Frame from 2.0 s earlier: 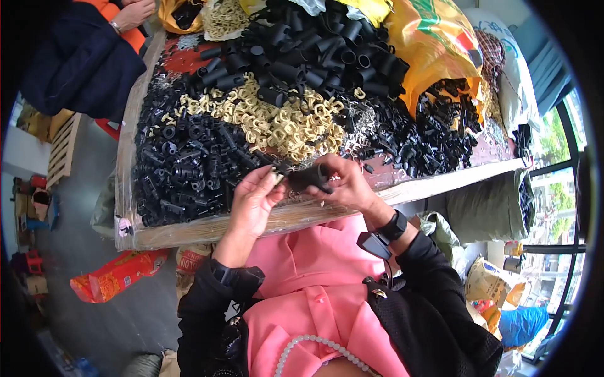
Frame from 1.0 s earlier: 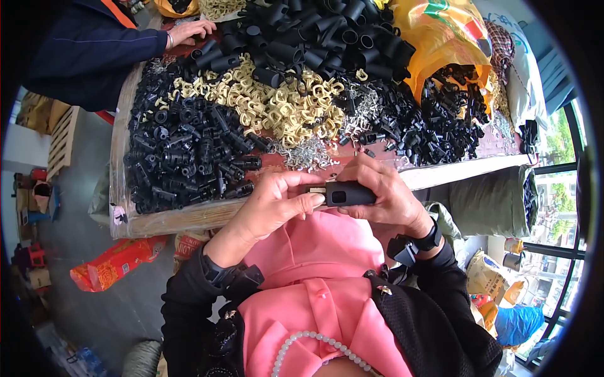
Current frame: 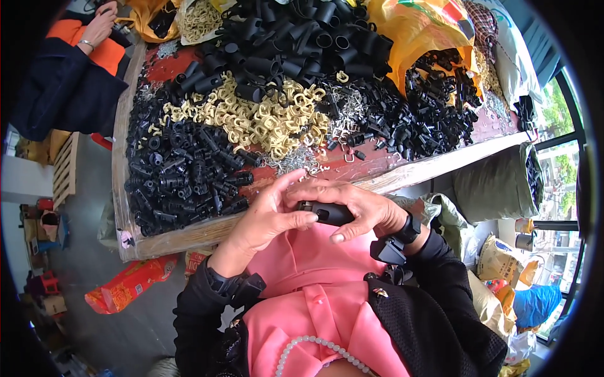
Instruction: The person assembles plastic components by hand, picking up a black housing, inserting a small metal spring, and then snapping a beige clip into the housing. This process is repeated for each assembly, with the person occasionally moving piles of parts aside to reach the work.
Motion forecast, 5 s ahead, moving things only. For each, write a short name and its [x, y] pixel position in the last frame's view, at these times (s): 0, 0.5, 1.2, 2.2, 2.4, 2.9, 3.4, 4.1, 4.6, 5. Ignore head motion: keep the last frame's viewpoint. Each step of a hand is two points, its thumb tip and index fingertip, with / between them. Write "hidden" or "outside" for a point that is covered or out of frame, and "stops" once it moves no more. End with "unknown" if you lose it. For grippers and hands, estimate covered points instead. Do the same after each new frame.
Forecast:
black plastic tube sleeve: [332, 213] [338, 200] [332, 224] hidden hidden hidden hidden hidden hidden hidden
black housing with beige clip: [304, 206] [316, 188] hidden hidden hidden hidden hidden hidden hidden hidden
black plastic housing: [240, 179] [240, 179] [240, 179] [246, 166] [253, 176] [279, 181] [306, 170] [298, 177] stops
left hand: [313, 214]/[307, 174] [320, 207]/[313, 175] [308, 164]/[325, 155] [249, 178]/[245, 166] [257, 188]/[257, 170] [285, 183]/[287, 171] [323, 177]/[321, 164] [317, 176]/[314, 172] [315, 174]/[318, 168] [295, 172]/[302, 166]
right hand: [335, 248]/[295, 195] [363, 214]/[309, 168] [359, 205]/[299, 194] [377, 189]/[374, 180] [344, 170]/[333, 157] [339, 170]/[334, 165] [323, 169]/[320, 159] [324, 170]/[319, 173] [328, 170]/[326, 173] [329, 176]/[326, 167]

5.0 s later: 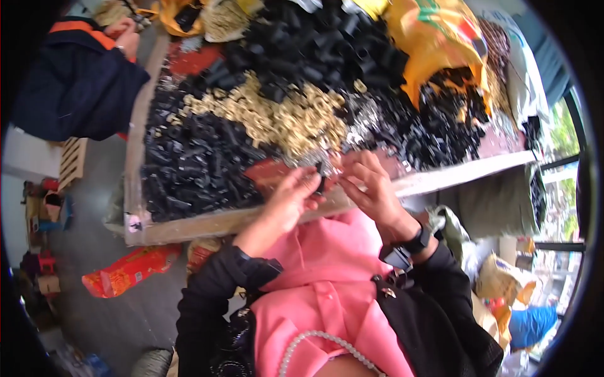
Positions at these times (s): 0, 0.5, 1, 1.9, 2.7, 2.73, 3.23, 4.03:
black plastic housing: [318, 179] [327, 186] [333, 192] [319, 178] [328, 170] [328, 171] [325, 174] [328, 178]
left hand: [315, 176]/[321, 172] [320, 186]/[333, 185] [331, 198]/[341, 193] [314, 183]/[322, 181] [317, 180]/[328, 172] [318, 180]/[329, 173] [314, 181]/[322, 170] [319, 188]/[326, 179]
right hand: [346, 183]/[344, 175] [339, 198]/[337, 192] [338, 204]/[339, 200] [367, 139]/[371, 139] [338, 179]/[335, 178] [338, 182]/[335, 181] [339, 181]/[343, 179] [338, 189]/[341, 185]

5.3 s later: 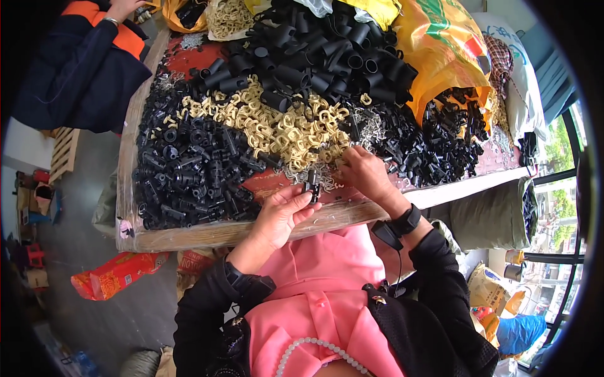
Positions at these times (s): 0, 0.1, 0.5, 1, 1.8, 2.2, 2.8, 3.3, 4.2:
black plastic housing: [312, 186] [312, 183] [318, 183] [316, 181] [323, 195] [325, 192] [320, 191] [315, 189] [333, 202]
beige plastic clip: [340, 163] [340, 171] [336, 168] [347, 170] [323, 196] [325, 195] [319, 195] [315, 195] hidden
small black plastic button: hidden hidden hidden hidden hidden hidden hidden [386, 165] [340, 192]
left hand: [306, 194]/[310, 189] [305, 194]/[309, 189] [312, 191]/[312, 188] [308, 190]/[312, 186] [312, 198]/[318, 197] [317, 197]/[322, 195] unknown
right hand: [346, 164]/[348, 156] [345, 167]/[348, 162] [340, 170]/[343, 165] [350, 166]/[353, 167] [328, 191]/[328, 191] [336, 194]/[336, 192] [402, 166]/[406, 162] [391, 167]/[391, 161] [331, 216]/[335, 198]

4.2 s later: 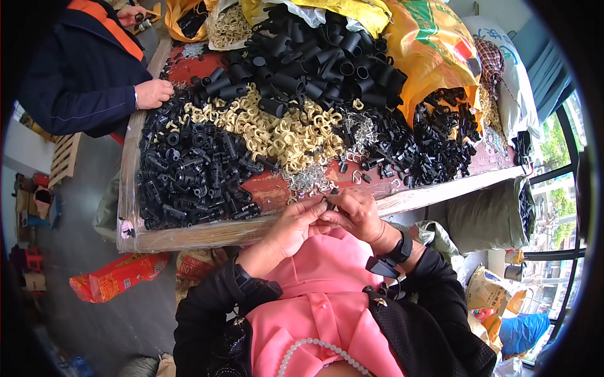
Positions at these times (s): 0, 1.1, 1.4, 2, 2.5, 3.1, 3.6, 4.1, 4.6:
black plastic housing: [327, 203] [312, 189] [315, 198] [306, 205] [305, 205] [316, 195] [309, 222] hidden hidden
black plastic tube sleeve: hidden [388, 128] [342, 190] [331, 204] [328, 217] [336, 206] [331, 227] [329, 235] hidden
left hand: [320, 202]/[330, 204] [301, 192]/[308, 186] [307, 196]/[315, 188] [315, 204]/[318, 200] [312, 202]/[307, 183] [314, 197]/[313, 181] [302, 171]/[311, 169] [320, 181]/[332, 180] [252, 214]/[249, 193]
right hand: [326, 216]/[330, 198] [392, 134]/[394, 123] [349, 201]/[342, 183] [327, 217]/[322, 203] [327, 245]/[306, 189] [356, 196]/[311, 181] [349, 226]/[301, 210] [341, 229]/[310, 220] [428, 253]/[433, 244]

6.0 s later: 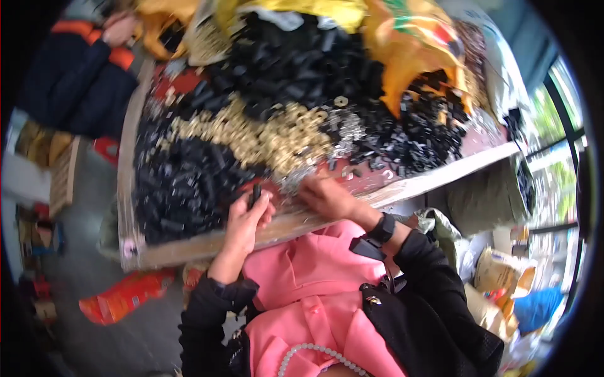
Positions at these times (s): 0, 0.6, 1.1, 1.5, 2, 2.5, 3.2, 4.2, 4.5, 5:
black plastic housing: [255, 197] [264, 185] [275, 188] [276, 186] [293, 181] [304, 194] [310, 196] [297, 199] [292, 197] [282, 184]
U-shaped metal spring: hidden hidden hidden hidden hidden hidden hidden hidden [339, 128] [312, 159]
left hand: [268, 202]/[267, 197] [280, 183]/[275, 179] [292, 185]/[287, 184] [292, 181]/[291, 183] [289, 180]/[296, 174] [294, 196]/[306, 189] [301, 202]/[313, 193] [286, 197]/[298, 195] [281, 199]/[293, 194] [272, 186]/[284, 178]
right hand: [304, 195]/[307, 194] [284, 183]/[284, 187] [295, 186]/[296, 192] [301, 190]/[304, 188] [308, 181]/[310, 185] [310, 204]/[313, 197] [311, 213]/[317, 209] [335, 153]/[336, 147] [334, 147]/[335, 141] [308, 190]/[307, 193]

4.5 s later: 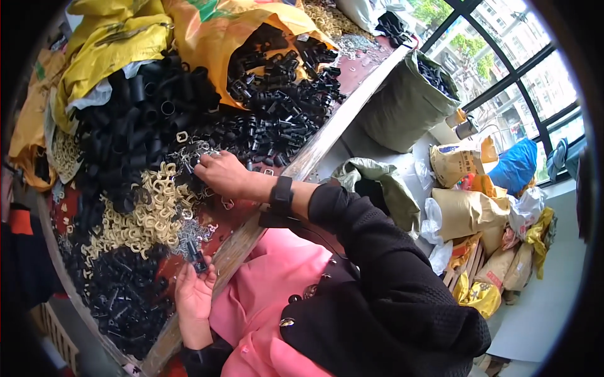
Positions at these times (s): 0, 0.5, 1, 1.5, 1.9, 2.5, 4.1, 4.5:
black plastic housing: [196, 257] [180, 252] [183, 263] [187, 249] [185, 255] [190, 257] [175, 265] [170, 261]
U-shaped metal spring: [201, 159] [187, 215] [185, 216] [196, 245] [197, 249] [197, 254] hidden hidden
left hand: [188, 267]/[197, 254] [173, 263]/[180, 244] [175, 273]/[182, 249] [180, 261]/[184, 248] [179, 269]/[180, 252] [184, 267]/[190, 254] [176, 275]/[176, 266] [170, 274]/[171, 259]
right hand: [208, 181]/[206, 173] [202, 245]/[203, 248] [197, 254]/[194, 256] [202, 246]/[203, 240] [201, 244]/[206, 244] [203, 253]/[208, 248] [185, 236]/[182, 230] [188, 246]/[195, 253]

